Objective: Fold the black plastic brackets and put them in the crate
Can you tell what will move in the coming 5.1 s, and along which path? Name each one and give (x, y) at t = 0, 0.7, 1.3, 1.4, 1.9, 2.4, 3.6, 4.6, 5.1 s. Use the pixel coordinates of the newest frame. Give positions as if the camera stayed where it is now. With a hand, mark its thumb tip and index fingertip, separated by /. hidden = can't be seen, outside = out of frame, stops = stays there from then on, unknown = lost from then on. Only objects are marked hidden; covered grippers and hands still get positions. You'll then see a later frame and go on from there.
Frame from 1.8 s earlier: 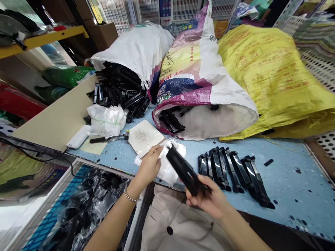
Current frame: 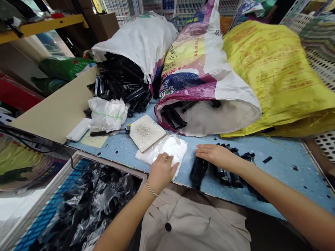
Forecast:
black plastic bracket: (199, 170) (185, 142) (172, 159) (172, 157) hidden hidden hidden hidden hidden
black plastic bracket: (221, 171) (221, 171) (221, 171) (221, 171) (221, 171) (202, 142) (186, 133) (114, 196) hidden
black plastic bracket: (237, 174) (237, 174) (237, 174) (237, 174) (237, 174) (237, 174) (237, 174) (237, 174) (225, 163)
clear plastic bag: hidden hidden hidden hidden hidden hidden (168, 149) (115, 193) hidden
left hand: (172, 166)/(171, 166) (160, 155)/(166, 155) (178, 185)/(191, 167) (175, 192)/(187, 177) (110, 189)/(115, 186) (175, 154)/(173, 157) (162, 152)/(169, 143) (110, 209)/(121, 197) (178, 162)/(176, 162)
right hand: (205, 157)/(196, 158) (184, 149)/(181, 150) (177, 170)/(178, 173) (174, 179)/(171, 176) (220, 152)/(208, 153) (203, 153)/(197, 149) (184, 145)/(181, 145) (219, 160)/(208, 156) (233, 171)/(234, 166)

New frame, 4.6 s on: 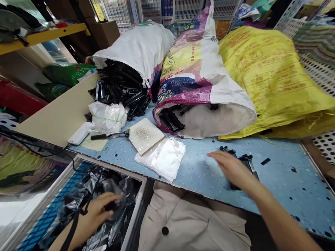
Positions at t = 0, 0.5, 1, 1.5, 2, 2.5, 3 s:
black plastic bracket: (232, 167) (221, 165) (189, 139) (180, 170) (132, 207) hidden hidden
black plastic bracket: (251, 172) (251, 172) (251, 172) (251, 172) (251, 172) (251, 172) (210, 151)
clear plastic bag: hidden hidden hidden (169, 156) (136, 200) hidden hidden
left hand: (108, 211)/(119, 200) (175, 164)/(174, 164) (168, 156)/(169, 157) (163, 164)/(172, 149) (131, 228)/(139, 221) (158, 170)/(156, 174) (170, 153)/(168, 158)
right hand: (215, 162)/(205, 158) (230, 173)/(232, 168) (188, 148)/(183, 150) (185, 176)/(181, 178) (196, 185)/(188, 176) (250, 164)/(231, 162) (212, 159)/(204, 156)

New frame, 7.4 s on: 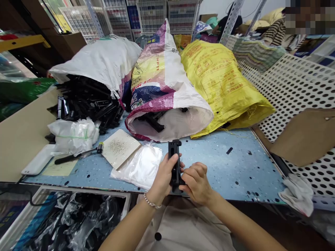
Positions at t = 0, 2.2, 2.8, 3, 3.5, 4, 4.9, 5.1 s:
black plastic bracket: (175, 165) (185, 153) stops
black plastic bracket: hidden (176, 111) (168, 147) (159, 144) (171, 166) (170, 157) stops
black plastic bracket: hidden hidden hidden hidden (148, 115) (151, 138) (156, 155) (168, 168)
left hand: (178, 155)/(180, 157) (168, 145)/(165, 138) (173, 142)/(175, 146) (160, 137)/(165, 138) (171, 159)/(169, 151) (154, 136)/(154, 134) (159, 150)/(156, 147) (168, 161)/(165, 154)
right hand: (182, 190)/(179, 182) (184, 117)/(181, 118) (176, 139)/(177, 144) (173, 167)/(171, 163) (156, 117)/(154, 117) (161, 150)/(159, 140) (163, 157)/(167, 162) (163, 119)/(163, 119)

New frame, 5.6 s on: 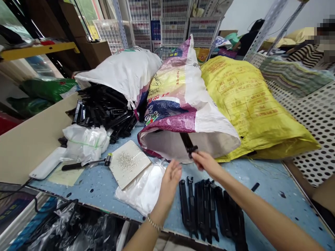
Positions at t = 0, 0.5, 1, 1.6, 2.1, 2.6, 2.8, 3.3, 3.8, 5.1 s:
black plastic bracket: (188, 144) (189, 194) (175, 196) (178, 197) (175, 201) outside (180, 245) (191, 186) (173, 167) (156, 195)
left hand: (179, 171)/(176, 161) (198, 190)/(194, 186) (184, 194)/(175, 182) (180, 187)/(179, 182) (175, 186)/(177, 183) (190, 238)/(195, 239) (177, 214)/(177, 224) (162, 195)/(155, 199) (154, 192)/(148, 192) (163, 250)/(177, 224)
right hand: (191, 153)/(192, 161) (197, 168)/(196, 177) (189, 221)/(187, 228) (225, 191)/(219, 177) (240, 188)/(234, 175) outside/(180, 226) outside/(191, 231) (199, 204)/(192, 200) (177, 177)/(172, 178) (161, 227)/(158, 211)

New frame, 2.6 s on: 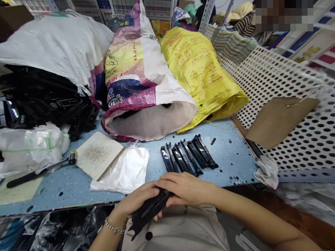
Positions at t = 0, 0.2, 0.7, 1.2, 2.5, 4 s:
black plastic bracket: (170, 160) (170, 160) (170, 160) (170, 160) (170, 160) (147, 152)
black plastic bracket: (151, 210) (157, 200) (160, 153) (143, 143) (131, 171) hidden
left hand: (162, 191)/(169, 191) (151, 179)/(155, 186) (138, 171)/(132, 176) (130, 170)/(124, 173) (143, 209)/(151, 186) (119, 176)/(128, 169)
right hand: (166, 209)/(155, 187) (173, 206)/(165, 187) (167, 165)/(163, 164) (148, 150)/(144, 153) (140, 194)/(137, 184) (145, 164)/(144, 164)

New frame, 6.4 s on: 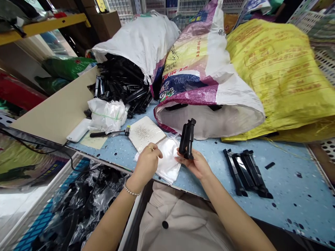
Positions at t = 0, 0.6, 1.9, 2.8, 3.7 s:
black plastic bracket: (239, 172) (239, 172) (239, 172) (197, 145) (186, 145)
black plastic bracket: (187, 139) (193, 159) hidden hidden hidden
left hand: (157, 157)/(162, 159) (156, 161)/(165, 153) (127, 186)/(130, 186) (175, 163)/(166, 163) (163, 154)/(169, 156)
right hand: (185, 149)/(182, 149) (192, 169)/(185, 171) (199, 174)/(195, 171) (196, 152)/(191, 153) (183, 149)/(181, 150)

